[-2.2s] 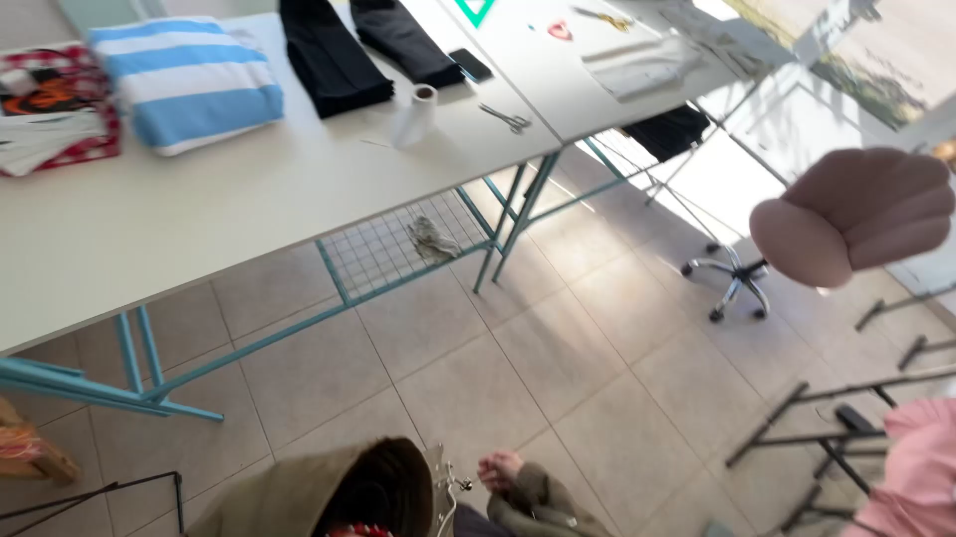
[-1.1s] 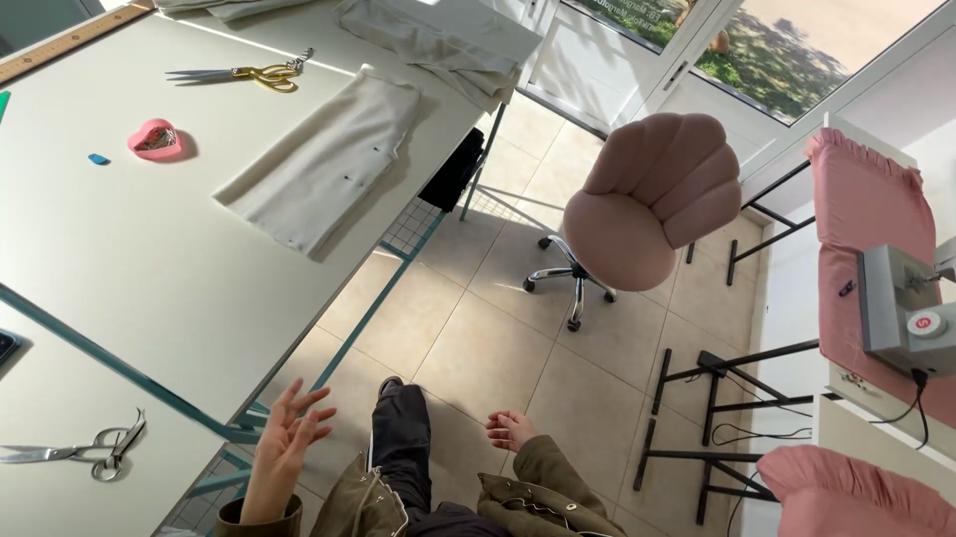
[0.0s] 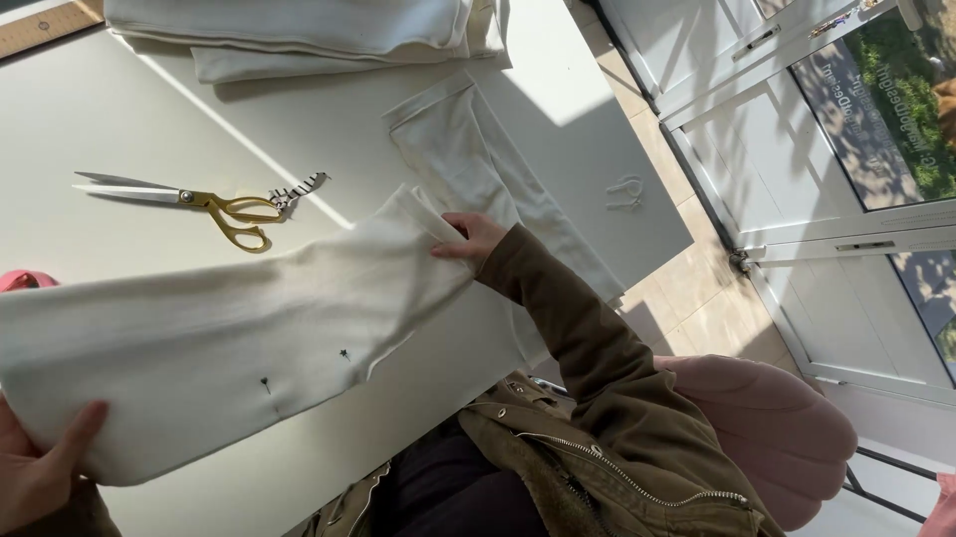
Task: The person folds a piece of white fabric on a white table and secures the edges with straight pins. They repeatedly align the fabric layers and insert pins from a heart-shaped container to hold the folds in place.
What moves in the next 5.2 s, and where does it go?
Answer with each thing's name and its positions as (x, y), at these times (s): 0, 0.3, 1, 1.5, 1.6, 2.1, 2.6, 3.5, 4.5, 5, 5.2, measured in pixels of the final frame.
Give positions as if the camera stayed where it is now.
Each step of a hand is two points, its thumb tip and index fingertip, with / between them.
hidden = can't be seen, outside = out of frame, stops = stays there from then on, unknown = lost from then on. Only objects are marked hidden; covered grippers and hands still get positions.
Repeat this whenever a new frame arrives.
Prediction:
folded white fabric with pins: (239, 343) (290, 89) (336, 43) stops
white unfinished fabric shorts: (500, 194) (500, 194) (506, 230) (348, 343) (324, 351) (341, 304) stops
small white fabric scrap: (624, 192) (624, 192) (624, 192) (613, 193) (603, 200) outside hidden hidden hidden hidden hidden
right hand: (433, 254)/(422, 231) (505, 65)/(507, 40) (605, 275)/(618, 262) (613, 206)/(614, 181) (605, 198)/(606, 187) (260, 524)/(245, 522) outside outside outside unknown

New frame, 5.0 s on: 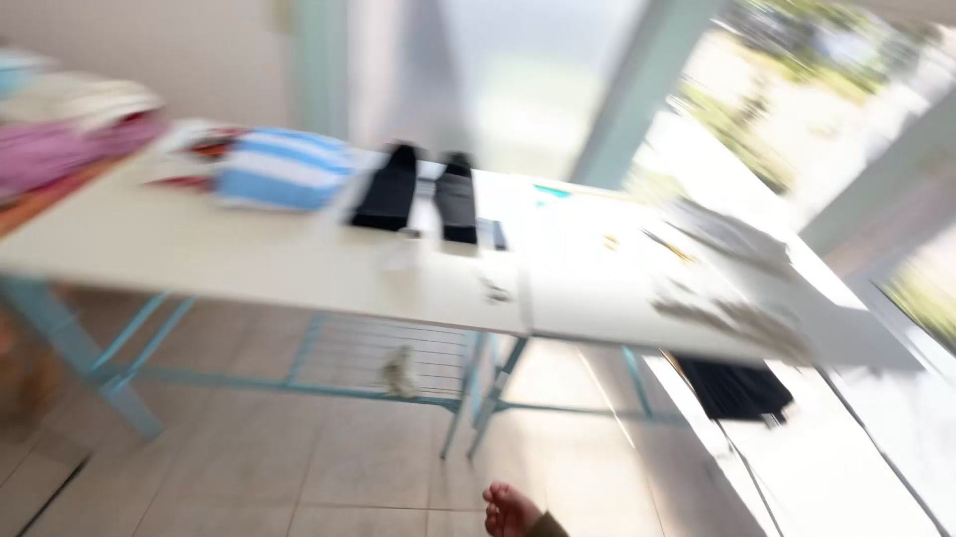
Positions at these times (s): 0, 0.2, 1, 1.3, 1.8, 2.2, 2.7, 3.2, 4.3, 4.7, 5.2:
white unfinished fabric shorts: (732, 321) (732, 321) (732, 321) (849, 325) (802, 326) (822, 306) (818, 328) (713, 366) (785, 261) (840, 234) (857, 231)

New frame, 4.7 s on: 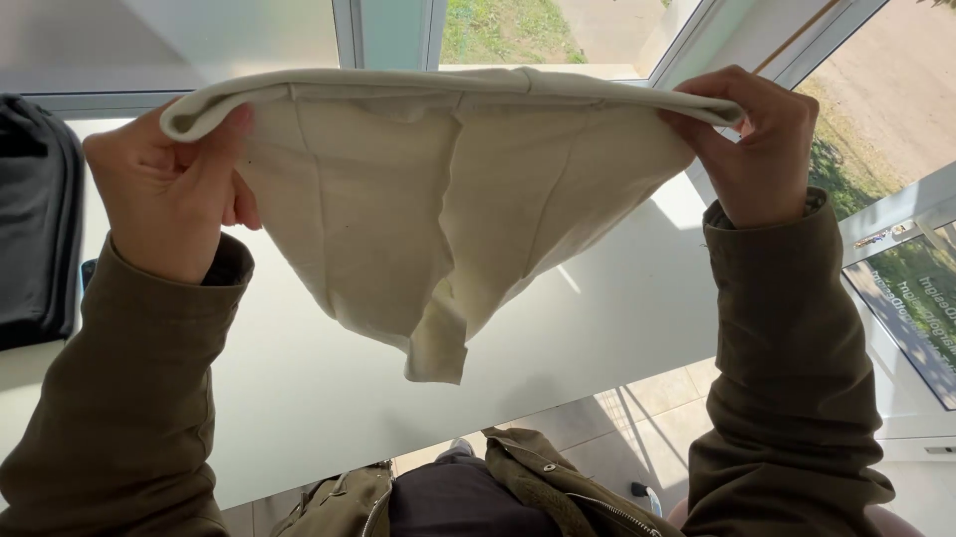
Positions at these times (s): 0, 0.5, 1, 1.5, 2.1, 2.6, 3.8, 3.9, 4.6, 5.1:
white unfinished fabric shorts: (448, 201) (468, 195) (469, 242) (440, 235) (443, 261) (430, 224) (562, 253) (555, 248) (385, 350) (389, 359)
left hand: (248, 106)/(260, 115) (275, 148)/(237, 95) (263, 162)/(274, 129) (207, 153)/(179, 137) (186, 175)/(144, 154) (219, 178)/(142, 163) (459, 419)/(476, 393) (485, 445)/(514, 416) (343, 408)/(351, 373) (351, 354)/(332, 322)
right hand: (657, 125)/(659, 112) (710, 61)/(721, 55) (724, 125)/(719, 100) (708, 154)/(699, 139) (681, 166)/(675, 146) (685, 146)/(687, 128) (701, 34)/(697, 29) (557, 51)/(555, 40) (432, 393)/(428, 351) (449, 348)/(481, 302)

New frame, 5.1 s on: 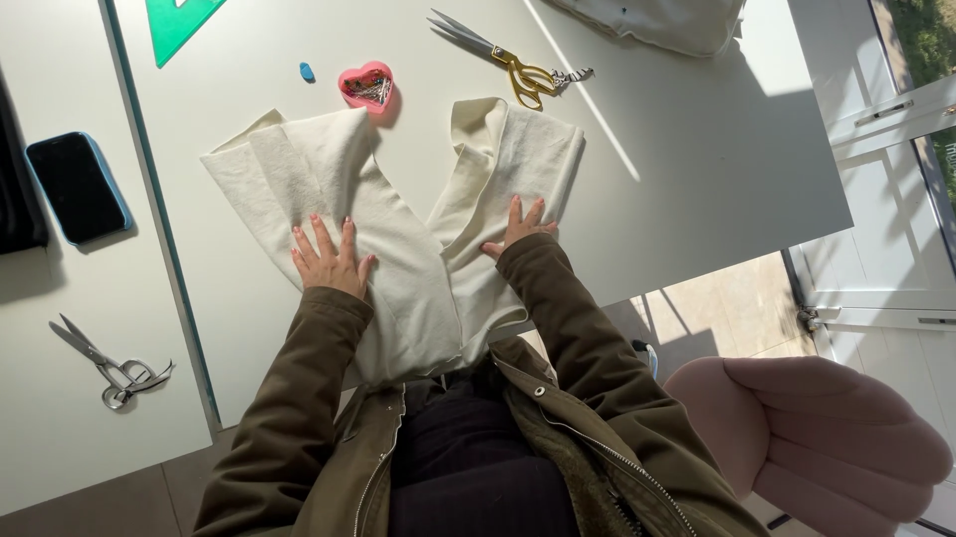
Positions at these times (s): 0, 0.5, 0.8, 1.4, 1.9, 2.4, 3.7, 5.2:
white unfinished fabric shorts: (418, 261) (398, 243) (411, 233) (430, 231) (444, 240) (431, 221) (432, 239) (437, 256)
left hand: (373, 253)/(346, 216) (324, 217)/(274, 185) (328, 184)/(263, 156) (273, 187)/(266, 186) (436, 234)/(428, 201) (402, 225)/(405, 200) (425, 226)/(422, 211) (440, 240)/(432, 238)
right hand: (480, 241)/(517, 188) (521, 203)/(533, 185) (540, 200)/(542, 142) (573, 196)/(597, 144) (464, 226)/(456, 209) (478, 244)/(461, 187) (463, 227)/(462, 220) (450, 241)/(452, 232)

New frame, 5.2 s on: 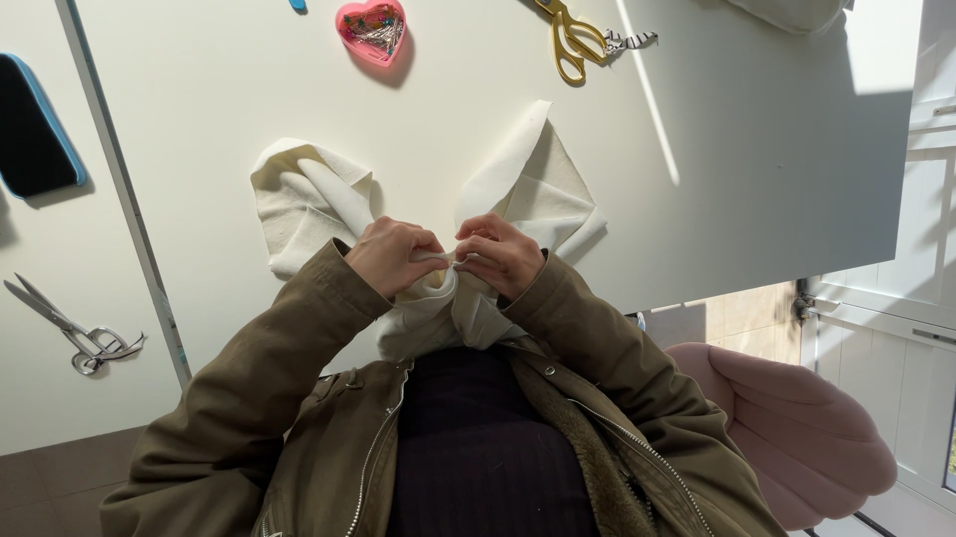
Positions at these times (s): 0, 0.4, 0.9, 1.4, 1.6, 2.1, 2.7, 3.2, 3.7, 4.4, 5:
white unfinished fabric shorts: (441, 283) (440, 285) (456, 298) (438, 269) (411, 246) (404, 241) (406, 247) (347, 240) (318, 331) (304, 361) (293, 371)
left hand: (447, 264)/(438, 257) (447, 264)/(447, 256) (459, 289)/(442, 273) (421, 281)/(419, 272) (373, 246)/(367, 239) (382, 259)/(375, 248) (366, 285)/(366, 270) (251, 285)/(242, 264) (293, 382)/(292, 357) (261, 429)/(253, 404) (279, 473)/(275, 443)
right hand: (457, 270)/(461, 261) (459, 266)/(461, 258) (457, 277)/(471, 264) (551, 240)/(550, 225) (565, 253)/(567, 235) (532, 211)/(501, 194) (556, 148)/(543, 123) (599, 181)/(606, 173) (419, 283)/(417, 233) (466, 255)/(469, 242) (371, 316)/(374, 254)

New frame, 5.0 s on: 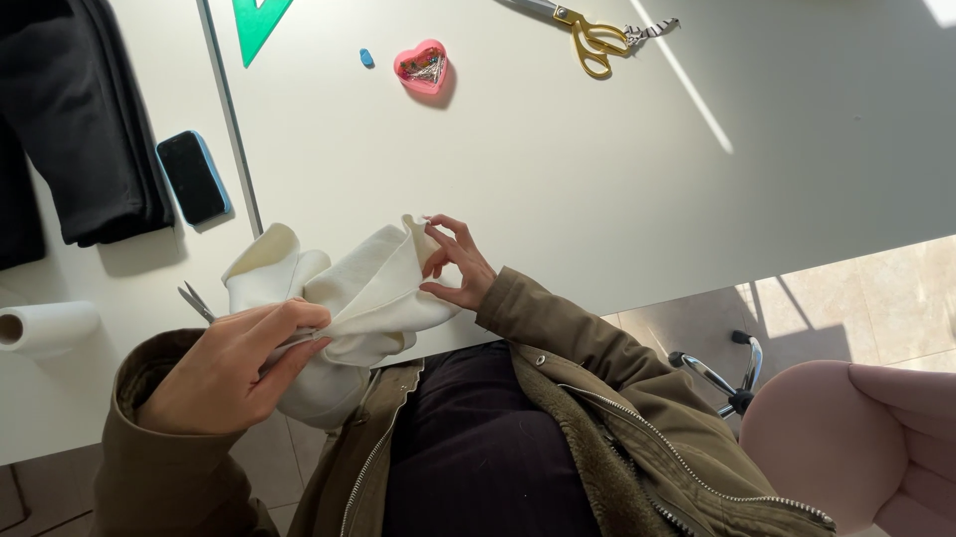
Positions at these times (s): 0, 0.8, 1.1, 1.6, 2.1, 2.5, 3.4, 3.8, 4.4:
white unfinished fabric shorts: (351, 306) (347, 318) (309, 325) (301, 275) (409, 278) (447, 240) (440, 242) (447, 241) (454, 249)
left hand: (326, 350)/(323, 324) (317, 371)/(318, 341) (241, 344)/(235, 317) (225, 292)/(209, 273) (346, 244)/(342, 234) (392, 204)/(389, 200) (402, 212)/(396, 208) stops
right hand: (426, 290)/(423, 228) (404, 321)/(381, 253) (425, 305)/(407, 245) (536, 213)/(515, 183) (614, 181)/(595, 139) (589, 148)/(591, 103) (566, 189)/(572, 168) (570, 133)/(577, 132) (609, 196)/(595, 196)

